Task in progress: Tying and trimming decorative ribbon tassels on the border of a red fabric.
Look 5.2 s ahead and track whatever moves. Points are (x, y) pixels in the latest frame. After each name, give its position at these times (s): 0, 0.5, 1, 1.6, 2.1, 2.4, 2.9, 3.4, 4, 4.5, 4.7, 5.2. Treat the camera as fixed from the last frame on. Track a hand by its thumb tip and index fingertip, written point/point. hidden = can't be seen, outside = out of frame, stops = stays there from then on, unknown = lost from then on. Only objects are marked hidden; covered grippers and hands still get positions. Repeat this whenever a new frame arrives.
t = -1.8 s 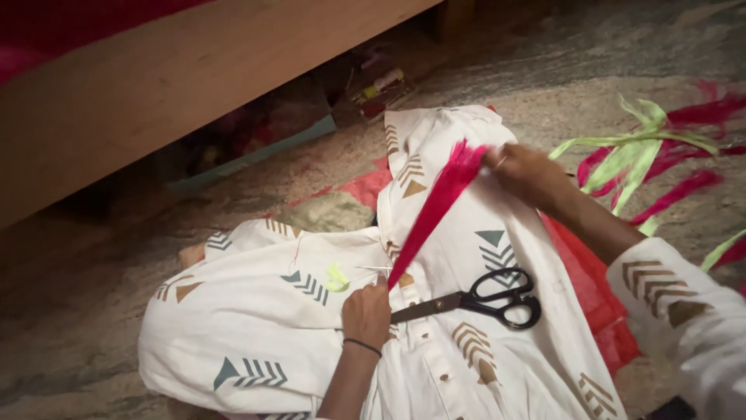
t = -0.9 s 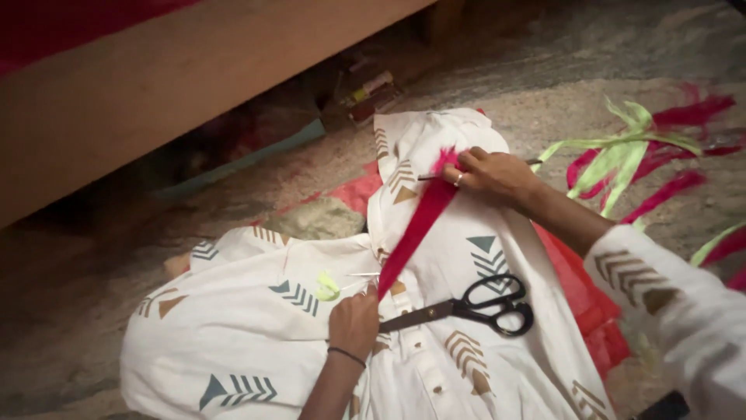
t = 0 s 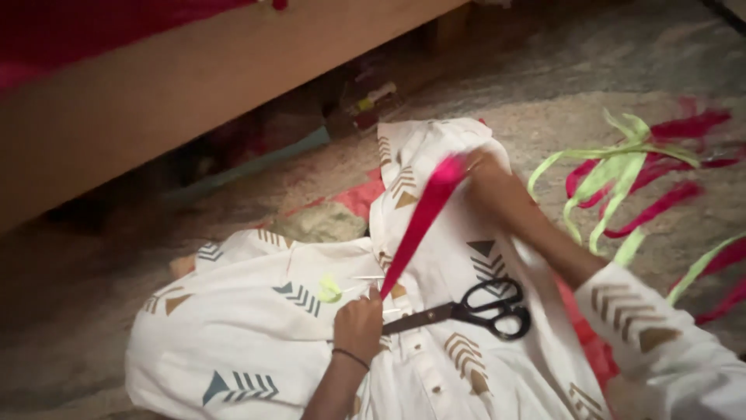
pink silk thread bundle: (422, 222) (429, 218) (424, 213) (423, 211) (419, 222) (419, 226) (410, 237) (339, 178) (307, 143) (299, 138) (296, 136) (290, 151)
brown comb: hidden hidden (463, 153) (446, 189) (451, 141) (467, 201) (403, 307) stops
left hand: (382, 324)/(372, 287) (388, 332)/(375, 280) (390, 335)/(377, 285) (389, 334)/(375, 283) (362, 308)/(366, 297) (360, 289)/(356, 272) (342, 192)/(347, 179) (235, 67)/(242, 79) (233, 69)/(239, 85) (234, 73)/(239, 88) (232, 77)/(240, 94) (236, 68)/(245, 78)
right hand: (476, 184)/(471, 169) (474, 193)/(473, 186) (474, 173)/(475, 168) (456, 195)/(447, 186) (464, 153)/(461, 144) (475, 211)/(459, 198) (335, 178)/(332, 178) (287, 118)/(284, 115) (274, 99)/(270, 96) (269, 97)/(266, 95) (265, 94)/(259, 90) (261, 89)/(253, 81)

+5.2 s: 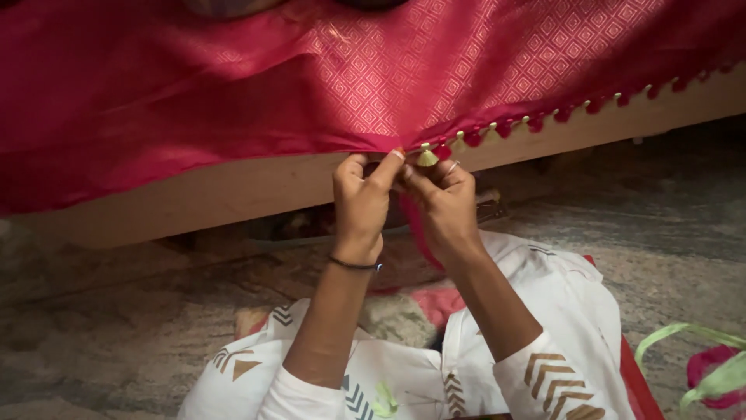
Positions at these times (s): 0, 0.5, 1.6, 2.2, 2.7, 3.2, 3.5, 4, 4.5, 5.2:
pink silk thread bundle: (417, 229) (420, 217) (408, 203) (401, 135) (402, 126) (403, 116) (390, 169) (405, 238) (397, 238) (426, 202)
left hand: (397, 151)/(401, 160) (398, 157)/(398, 162) (407, 147)/(407, 124) (382, 154)/(399, 140) (380, 153)/(404, 138) (395, 154)/(402, 141) (387, 151)/(371, 139) (387, 158)/(369, 165) (385, 172)/(372, 174) (398, 147)/(408, 148)
right hand: (409, 169)/(404, 161) (425, 148)/(445, 129) (418, 119)/(412, 105) outside unknown

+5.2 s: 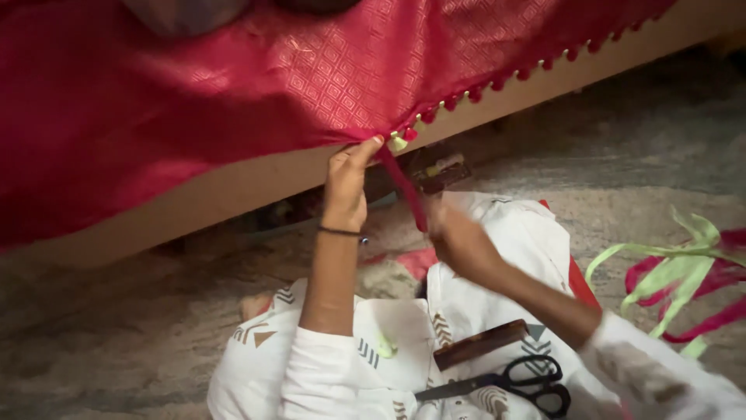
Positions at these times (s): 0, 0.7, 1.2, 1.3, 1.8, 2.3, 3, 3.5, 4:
pink silk thread bundle: (406, 187) (389, 179) (393, 185) (395, 185) (394, 184) (387, 177) (396, 197) (397, 201) (402, 203)
brown comb: (480, 344) (505, 274) (464, 136) (461, 147) (450, 168) (453, 171) (485, 332) stops
left hand: (375, 142)/(384, 142) (374, 139)/(388, 140) (380, 141)/(389, 143) (381, 142)/(390, 143) (376, 139)/(387, 143) (380, 147)/(389, 155) (393, 168)/(399, 168) (378, 166)/(386, 165) (393, 172)/(387, 163)
right hand: (441, 243)/(435, 224) (482, 262)/(491, 261) (445, 164)/(427, 139) (445, 178)/(432, 150) (461, 185)/(448, 162) (441, 159)/(421, 158) (435, 203)/(421, 187) (400, 169)/(389, 172) (394, 148)/(389, 151)

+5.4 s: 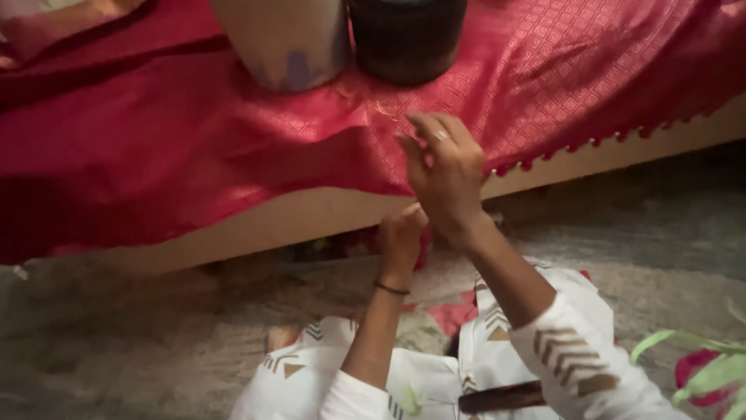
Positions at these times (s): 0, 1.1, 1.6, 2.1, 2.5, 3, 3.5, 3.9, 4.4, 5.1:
pink silk thread bundle: (424, 243) (431, 243) (427, 214) (430, 236) (430, 240) (426, 236) (421, 239) (428, 234) (428, 251) (423, 229)
thin gold thread: (388, 114) (394, 113) (432, 243) (470, 269) (504, 293) (563, 334) (461, 236) (428, 204) (438, 194) (424, 200)
right hand: (407, 128)/(410, 123) (400, 115)/(396, 108) (443, 253)/(435, 253) unknown

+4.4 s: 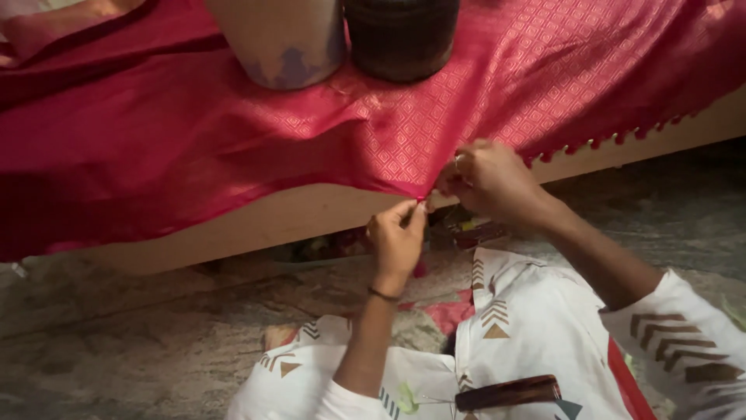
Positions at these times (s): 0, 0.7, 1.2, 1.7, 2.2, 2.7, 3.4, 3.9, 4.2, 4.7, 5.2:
pink silk thread bundle: (421, 251) (416, 228) (414, 207) (418, 201) (420, 212) (422, 221) (418, 220) (429, 237) (423, 233) (436, 246) (437, 235)
thin gold thread: (431, 194) (418, 200) (406, 188) (425, 203) (412, 193) (427, 208) (424, 199) (419, 198) (421, 198) (436, 190) (436, 199)
left hand: (425, 206)/(425, 205) (413, 208)/(417, 206) (418, 206)/(414, 202) (419, 206)/(420, 204) (422, 206)/(417, 202) (419, 212)/(425, 210) (414, 195)/(412, 200) (419, 199)/(416, 207) (421, 199)/(420, 206) (435, 211)/(440, 191) (427, 199)/(429, 196)
right hand: (444, 192)/(435, 188) (425, 209)/(418, 199) (420, 199)/(409, 188) (431, 207)/(423, 197) (417, 192)/(408, 190) (435, 210)/(429, 201) (437, 208)/(430, 194) (437, 194)/(435, 187) (434, 197)/(427, 194) (440, 188)/(437, 191) (442, 204)/(442, 204)

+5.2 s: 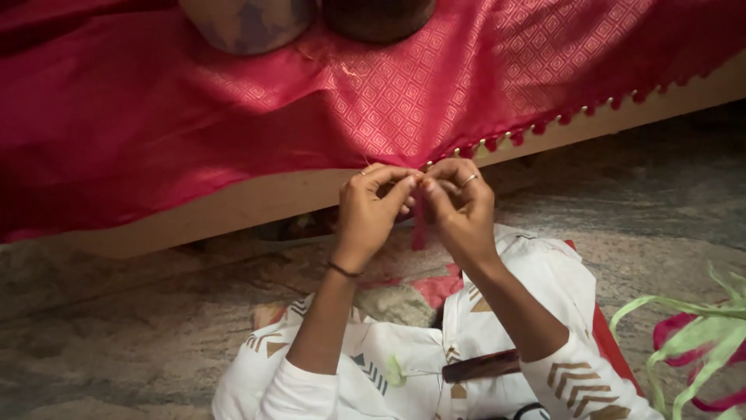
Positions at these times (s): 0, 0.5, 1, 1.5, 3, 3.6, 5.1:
black-handled scissors: (525, 413) (525, 413) (525, 413) (525, 413) (525, 413) (525, 413) (542, 254)
thin gold thread: (420, 177) (414, 175) (411, 171) (408, 170) (415, 162) (409, 175) (402, 174)
left hand: (409, 178)/(412, 174) (408, 170)/(406, 168) (399, 164)/(400, 170) (402, 173)/(402, 171) (409, 162)/(413, 178) (406, 183)/(396, 164) (392, 179)/(395, 188)
right hand: (426, 183)/(426, 182) (419, 180)/(418, 165) (428, 176)/(430, 178) (423, 173)/(423, 159) (432, 155)/(430, 155) (477, 350)/(476, 346) (533, 276)/(545, 287)

